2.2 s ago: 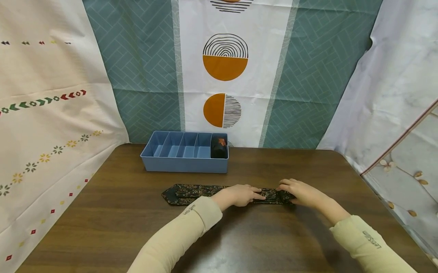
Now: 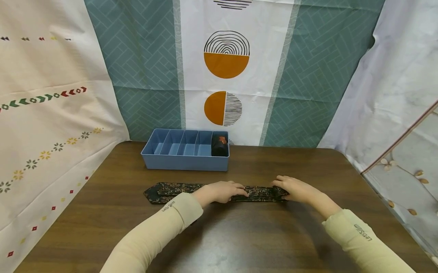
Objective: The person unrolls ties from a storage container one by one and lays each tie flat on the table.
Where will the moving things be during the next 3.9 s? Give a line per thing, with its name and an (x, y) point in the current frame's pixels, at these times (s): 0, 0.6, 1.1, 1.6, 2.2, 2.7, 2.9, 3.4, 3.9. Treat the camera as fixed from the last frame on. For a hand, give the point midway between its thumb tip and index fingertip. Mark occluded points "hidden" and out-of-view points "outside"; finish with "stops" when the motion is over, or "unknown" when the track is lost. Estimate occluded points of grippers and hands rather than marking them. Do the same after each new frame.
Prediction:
dark tie with gold floral pattern: (201, 188) (198, 187) (198, 187) (207, 189) (211, 191) stops
left hand: (238, 198) (234, 198) (235, 198) (250, 199) (259, 201) (257, 201) (256, 201) stops

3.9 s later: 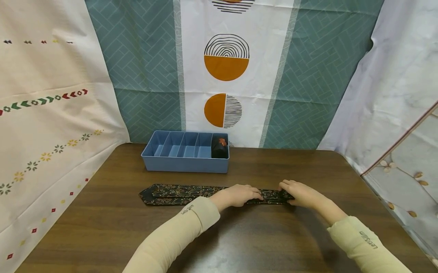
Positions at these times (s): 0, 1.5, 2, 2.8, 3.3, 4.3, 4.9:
dark tie with gold floral pattern: (212, 192) (211, 191) (211, 192) (218, 194) (220, 194) (222, 194) (224, 192)
left hand: (253, 200) (250, 201) (253, 201) (267, 202) stops
right hand: (282, 198) (285, 199) (285, 198) (287, 196) (291, 197) (298, 196) (302, 196)

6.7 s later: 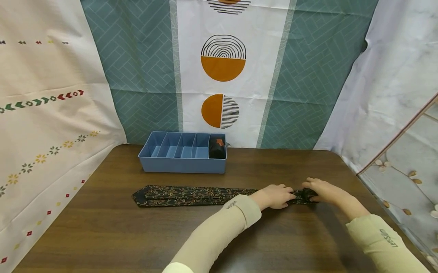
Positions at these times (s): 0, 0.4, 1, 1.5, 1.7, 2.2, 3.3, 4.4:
dark tie with gold floral pattern: (224, 196) (225, 197) (226, 196) (227, 196) (228, 196) (229, 196) (232, 196) (236, 197)
left hand: (291, 204) (295, 205) (295, 205) (295, 203) (294, 203) (295, 203) (309, 204) (312, 206)
right hand: (305, 196) (307, 196) (311, 198) (312, 197) (313, 199) (314, 197) (320, 199) (330, 198)

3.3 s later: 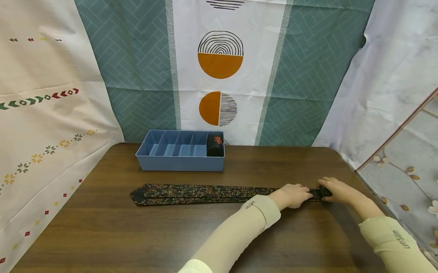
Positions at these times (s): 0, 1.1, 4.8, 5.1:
dark tie with gold floral pattern: (231, 194) (234, 195) (231, 192) (248, 195)
left hand: (308, 201) (310, 203) (276, 203) (258, 192)
right hand: (318, 196) (328, 195) (319, 179) (307, 174)

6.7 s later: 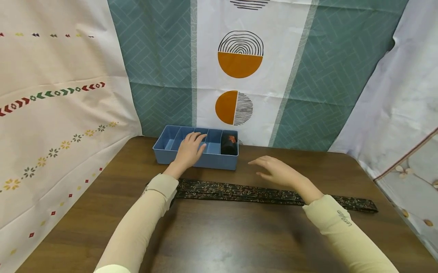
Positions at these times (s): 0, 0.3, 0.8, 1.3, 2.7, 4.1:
right hand: (251, 170) (246, 167) (240, 153) (232, 143) (224, 145) (225, 144)

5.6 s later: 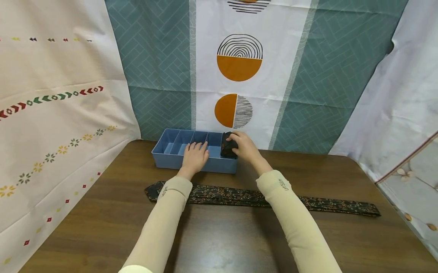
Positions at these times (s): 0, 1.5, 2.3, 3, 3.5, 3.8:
rolled black tie with red motif: (229, 145) (237, 150) (244, 174) (247, 200) (248, 212) (250, 213)
left hand: (206, 147) (211, 147) (232, 168) (238, 199) (240, 210) (241, 212)
right hand: (228, 145) (238, 150) (246, 174) (250, 202) (251, 214) (251, 215)

